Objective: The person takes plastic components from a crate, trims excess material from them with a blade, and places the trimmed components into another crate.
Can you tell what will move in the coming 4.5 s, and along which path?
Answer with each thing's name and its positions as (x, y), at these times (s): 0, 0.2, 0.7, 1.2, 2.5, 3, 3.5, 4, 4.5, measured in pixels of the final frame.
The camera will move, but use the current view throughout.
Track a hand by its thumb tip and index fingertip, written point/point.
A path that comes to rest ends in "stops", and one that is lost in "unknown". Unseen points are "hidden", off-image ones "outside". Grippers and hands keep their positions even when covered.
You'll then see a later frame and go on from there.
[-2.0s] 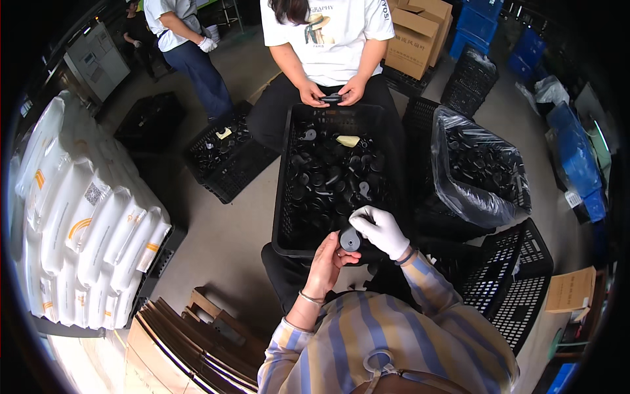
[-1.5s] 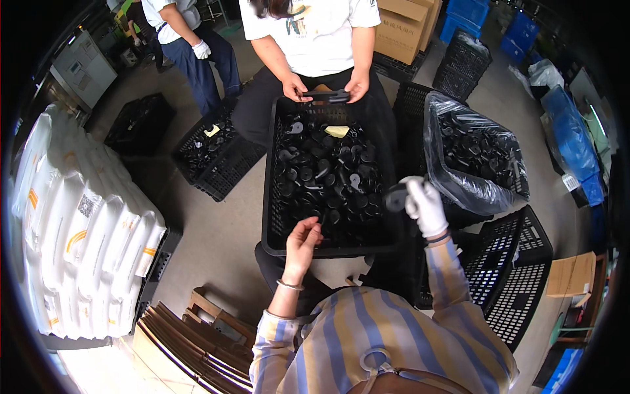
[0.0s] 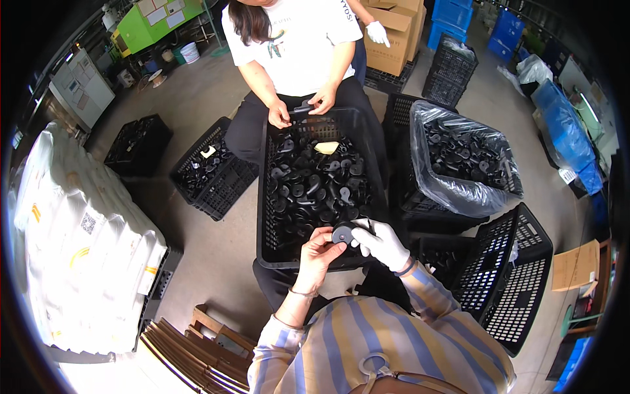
slim black-handled trimming blade: (362, 226) (367, 224) (380, 219) (373, 228) (378, 231) (398, 226) (414, 221) hidden hidden
left hand: (345, 246)/(342, 239) (348, 244)/(345, 236) (346, 247)/(345, 237) (354, 251)/(353, 242) (341, 244)/(344, 233) (336, 246)/(334, 237) (302, 258)/(297, 247) (303, 249)/(298, 247) (306, 227)/(306, 225)
right hand: (354, 233)/(348, 226) (350, 228)/(356, 215) (366, 217)/(362, 220) (360, 226)/(366, 219) (372, 233)/(370, 222) (366, 222)/(360, 223) (432, 185)/(420, 186) (334, 215)/(327, 222) (321, 217)/(314, 223)

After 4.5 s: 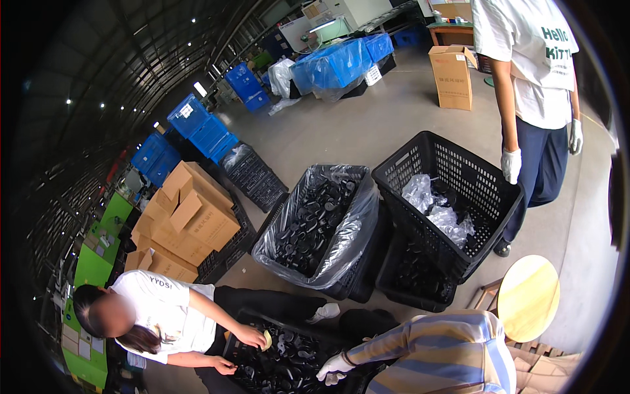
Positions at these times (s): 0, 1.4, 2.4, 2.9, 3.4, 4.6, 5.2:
left hand: (329, 379)/(329, 377) (323, 381)/(320, 373) (333, 382)/(330, 373) (323, 387)/(320, 382) (321, 388)/(299, 385) (315, 391)/(309, 387) (325, 386)/(316, 384)
right hand: (316, 376)/(320, 381) (318, 373)/(323, 378) (315, 370)/(320, 376) (315, 370)/(320, 375) (310, 381)/(316, 383) (302, 371)/(296, 373) (295, 371)/(297, 368)

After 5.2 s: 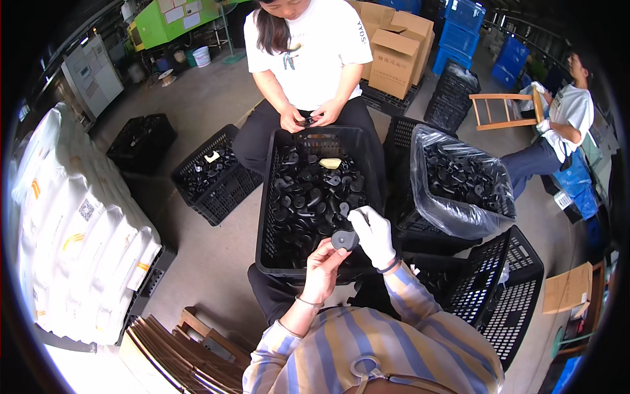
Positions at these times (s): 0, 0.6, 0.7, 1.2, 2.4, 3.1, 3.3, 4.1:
slim black-handled trimming blade: hidden hidden hidden hidden hidden hidden (404, 246) (349, 236)
left hand: (344, 251)/(343, 242) (346, 252)/(343, 244) (346, 251)/(343, 243) (332, 252)/(341, 248) (340, 253)/(334, 233) (310, 263)/(312, 254) (306, 249)/(305, 243) (306, 236)/(308, 228)
right hand: (353, 215)/(354, 214) (353, 217)/(353, 215) (352, 218)/(353, 214) (359, 211)/(353, 221) (351, 234)/(350, 229) (438, 205)/(422, 206) (409, 221)/(397, 223) (334, 243)/(334, 243)

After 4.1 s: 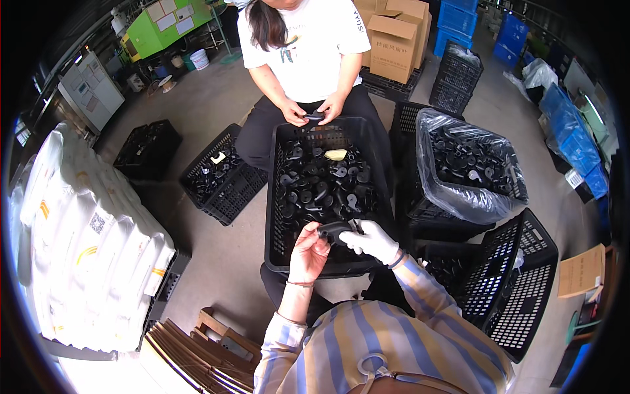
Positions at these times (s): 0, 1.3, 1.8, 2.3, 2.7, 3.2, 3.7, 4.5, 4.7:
black plastic caster housing: (335, 231) (339, 234) (349, 230) (345, 232) (347, 235) (347, 235) (349, 236) (346, 240) (338, 236)
slim black-handled trimming blade: (357, 229) (358, 226) hidden hidden hidden (372, 230) (385, 221) (376, 239) (397, 232)
left hand: (314, 232)/(315, 223) (336, 245)/(336, 237) (341, 242)/(344, 235) (342, 245)/(341, 235) (341, 248)/(341, 240) (337, 248)/(336, 233) (344, 251)/(338, 240) (336, 248)/(329, 233) (330, 239)/(328, 228)
right hand: (342, 236)/(343, 236) (352, 232)/(347, 220) (358, 211)/(354, 215) (349, 227)/(354, 208) (360, 215)/(353, 224) (356, 236)/(352, 220) (373, 206)/(363, 221) (362, 246)/(358, 232) (355, 240)/(352, 247)

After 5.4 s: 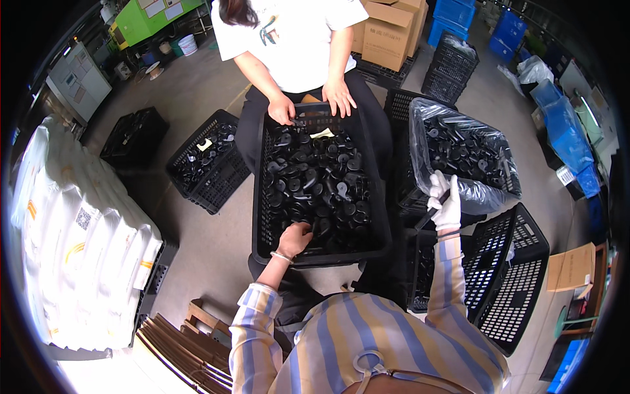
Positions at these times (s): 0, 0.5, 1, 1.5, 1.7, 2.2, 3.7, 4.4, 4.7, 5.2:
black plastic caster housing: hidden hidden (342, 224) (340, 224) (348, 234) (346, 231) (341, 229) (344, 235) (353, 232) hidden
slim black-handled trimming blade: (432, 211) (378, 262) (366, 209) (364, 212) (364, 203) (366, 214) (383, 203) (363, 218) (396, 209) (436, 197)
left hand: (313, 235)/(311, 226) (314, 227)/(316, 223) (335, 229)/(338, 225) (334, 239)/(336, 230) (331, 239)/(340, 231) (344, 244)/(344, 229) (334, 243)/(331, 225) (337, 246)/(334, 227) (348, 243)/(340, 218) (297, 227)/(302, 217)
right hand: (452, 178)/(436, 174) (374, 269)/(362, 269) (355, 223)/(350, 215) (350, 225)/(348, 213) (349, 220)/(346, 210) (346, 223)/(356, 201) (371, 213)/(359, 217) (357, 240)/(347, 221) (356, 243)/(346, 232) (440, 185)/(426, 184)

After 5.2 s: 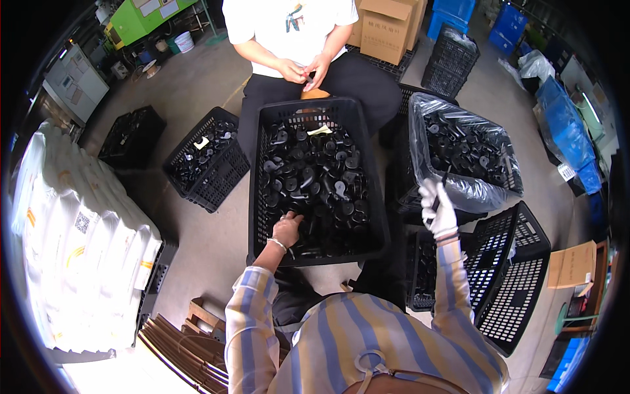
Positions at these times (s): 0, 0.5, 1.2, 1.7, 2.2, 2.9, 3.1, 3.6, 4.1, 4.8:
black plastic caster housing: hidden (314, 200) (338, 218) (342, 217) (346, 218) (312, 221) (302, 216) (302, 226) stops
slim black-handled trimming blade: (437, 197) (392, 209) (360, 216) (360, 213) (373, 204) (366, 195) (367, 206) (341, 229) (327, 233) (324, 233)
left hand: (296, 227)/(301, 217) (317, 210)/(311, 198) (335, 233)/(332, 218) (337, 229)/(337, 223) (332, 225)/(331, 214) (294, 222)/(320, 220) (284, 221)/(309, 213) (284, 232)/(304, 213) (286, 233)/(301, 216) (289, 236)/(299, 217)
right hand: (441, 185)/(427, 183) (382, 221)/(378, 212) (347, 226)/(349, 207) (345, 222)/(347, 207) (355, 212)/(351, 209) (370, 210)/(361, 195) (370, 214)/(364, 201) (356, 237)/(352, 223) (341, 240)/(339, 225) (336, 240)/(336, 222)

